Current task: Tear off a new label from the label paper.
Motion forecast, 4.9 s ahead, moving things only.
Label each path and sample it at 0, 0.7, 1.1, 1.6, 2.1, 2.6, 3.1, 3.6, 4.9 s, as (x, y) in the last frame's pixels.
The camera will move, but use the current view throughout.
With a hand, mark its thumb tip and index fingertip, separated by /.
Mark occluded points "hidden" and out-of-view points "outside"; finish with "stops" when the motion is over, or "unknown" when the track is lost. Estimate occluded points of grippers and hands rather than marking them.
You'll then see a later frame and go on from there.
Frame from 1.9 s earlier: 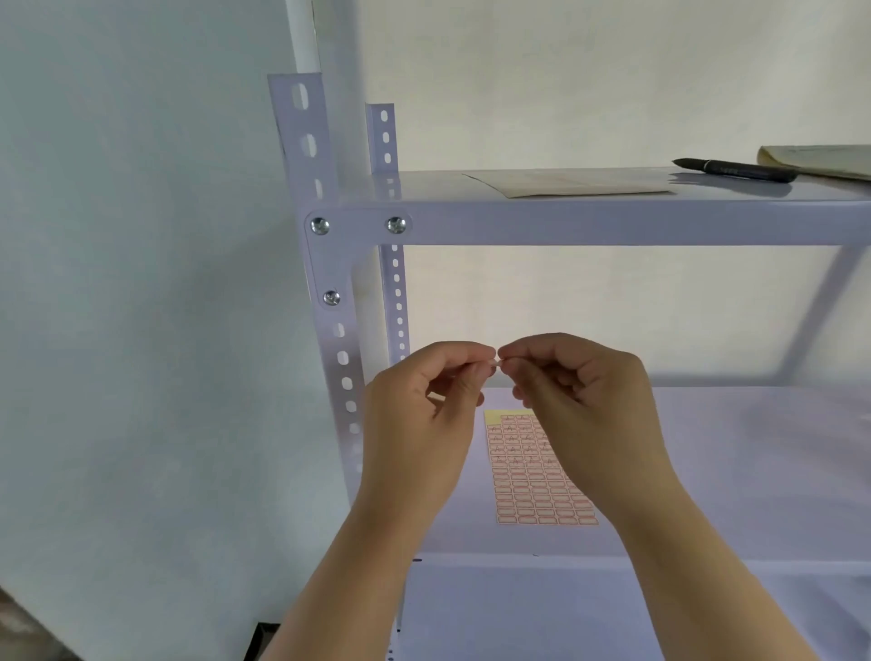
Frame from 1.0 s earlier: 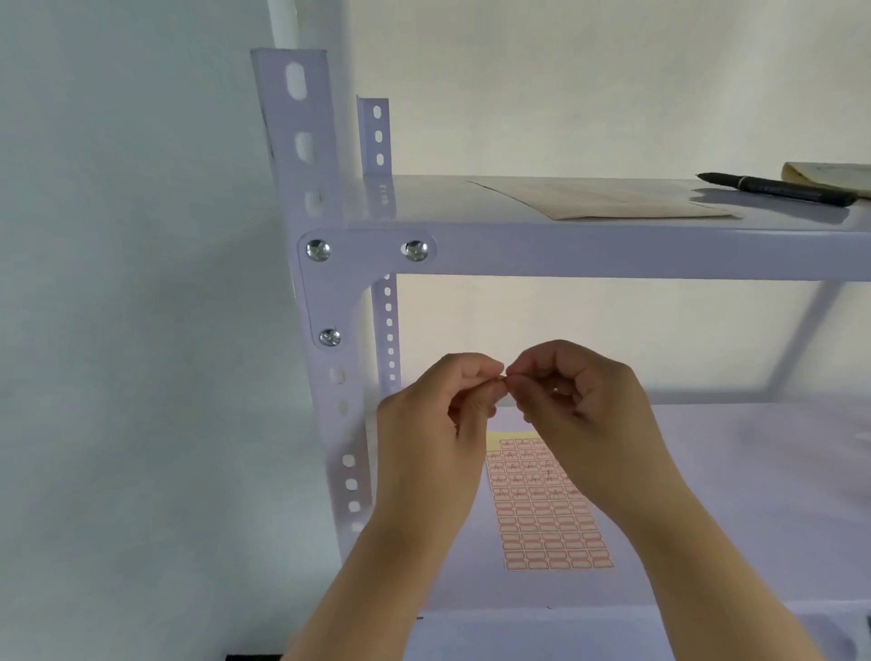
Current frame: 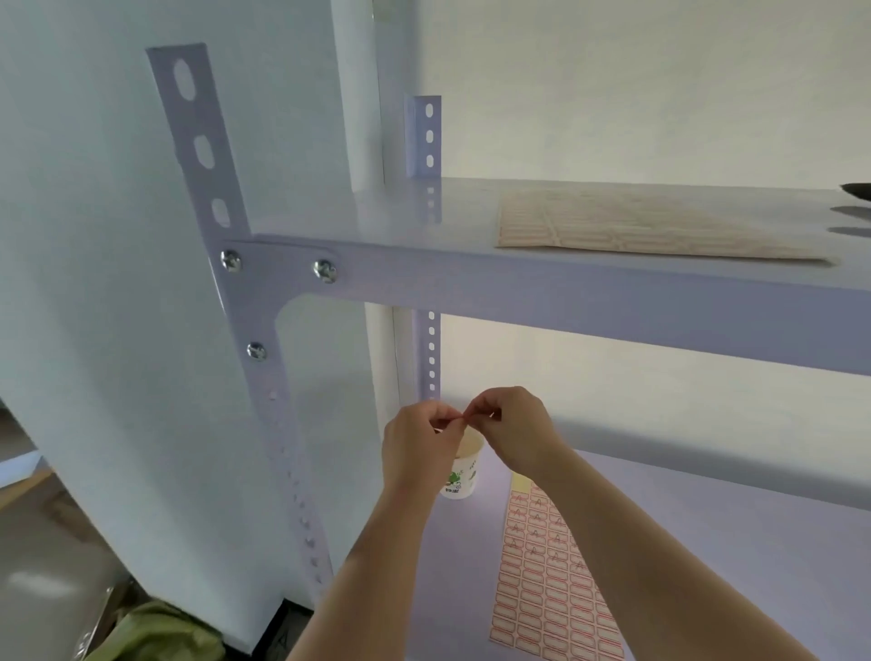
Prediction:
red-bordered label sheet with yellow backing: (555, 570) (555, 570) (555, 570) (566, 570) (547, 572) (563, 545) (563, 519) (556, 530) (581, 546)
small red-bordered label: hidden hidden hidden hidden hidden (556, 454) (560, 436) (562, 437) (587, 459)
left hand: (461, 416)/(465, 418) (438, 419)/(452, 418) (507, 456)/(523, 455) (556, 516)/(537, 474) (537, 505)/(528, 457) (541, 466)/(550, 471) (549, 448)/(569, 454) (539, 439)/(561, 446) (538, 454)/(550, 459)
right hand: (478, 418)/(465, 424) (472, 418)/(464, 426) (577, 442)/(552, 446) (615, 506)/(608, 486) (598, 505)/(613, 479) (621, 476)/(646, 465) (556, 456)/(561, 446) (551, 447)/(565, 447) (602, 450)/(597, 460)

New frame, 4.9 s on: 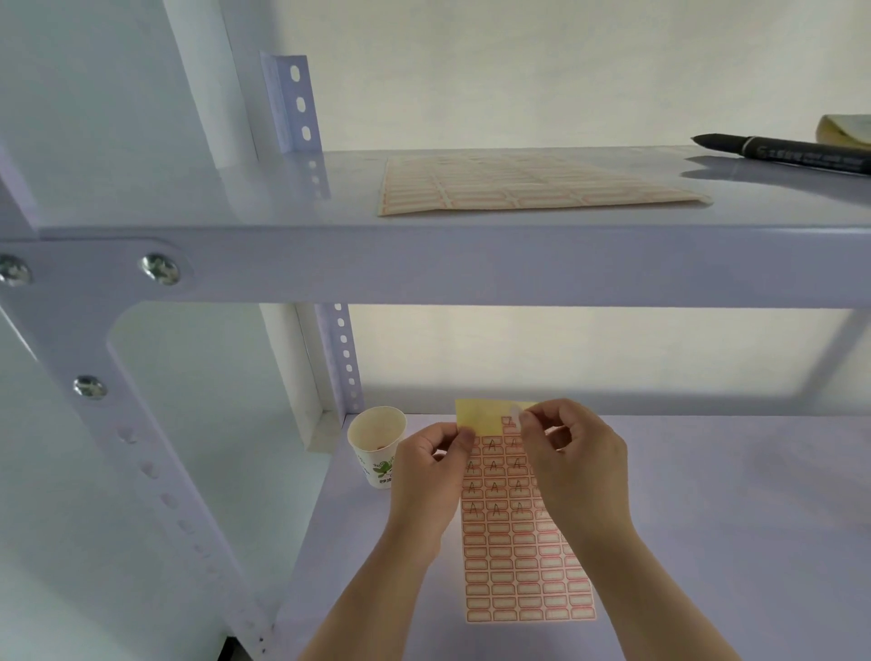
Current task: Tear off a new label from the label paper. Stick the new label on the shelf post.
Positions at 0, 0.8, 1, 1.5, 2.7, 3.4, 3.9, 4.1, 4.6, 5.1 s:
red-bordered label sheet with yellow backing: (519, 508) (511, 558) stops
small red-bordered label: (513, 424) (505, 422) (490, 419) (466, 446) (104, 567) (108, 462) (125, 450) (128, 447) (144, 440) (141, 442)
left hand: (467, 428)/(479, 431) (485, 419)/(497, 423) (483, 413)/(495, 416) (447, 440)/(460, 446) (82, 550)/(85, 556) (94, 455)/(97, 458) (114, 452)/(105, 458) (113, 445)/(107, 455) (134, 442)/(118, 393) (118, 415)/(104, 419)
right hand: (526, 412)/(522, 424) (512, 426)/(513, 434) (491, 431)/(496, 433) (495, 445)/(483, 438) (149, 559)/(85, 601) (117, 468)/(104, 473) (148, 451)/(132, 458) (153, 450)/(143, 457) (164, 448)/(164, 442) (160, 432)/(168, 454)

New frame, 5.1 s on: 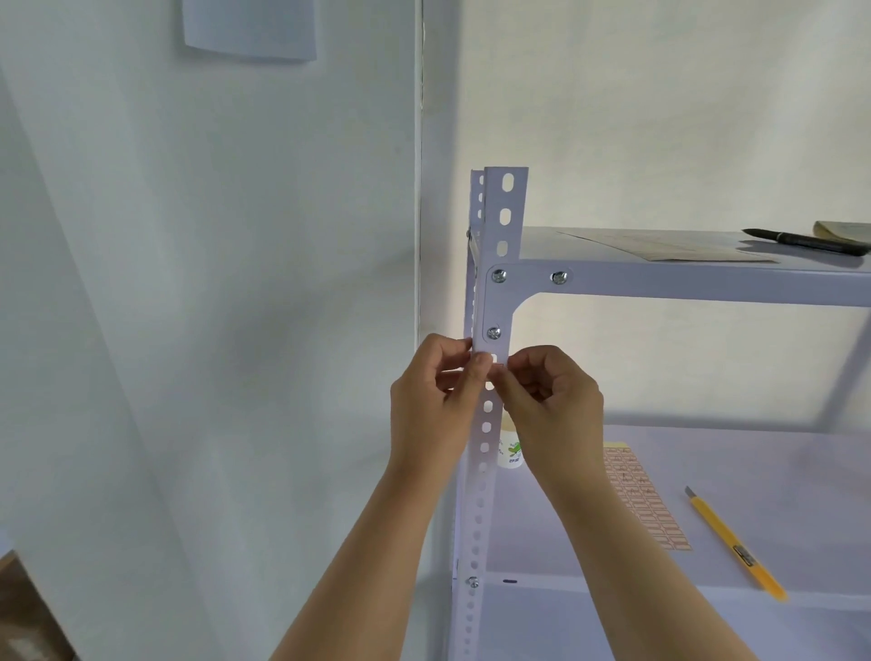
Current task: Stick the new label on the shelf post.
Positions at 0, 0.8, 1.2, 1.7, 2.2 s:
left hand: (483, 353)/(475, 355) (477, 373)/(471, 356) (478, 360)/(469, 356) (484, 378)/(472, 355) (487, 363)/(476, 352)

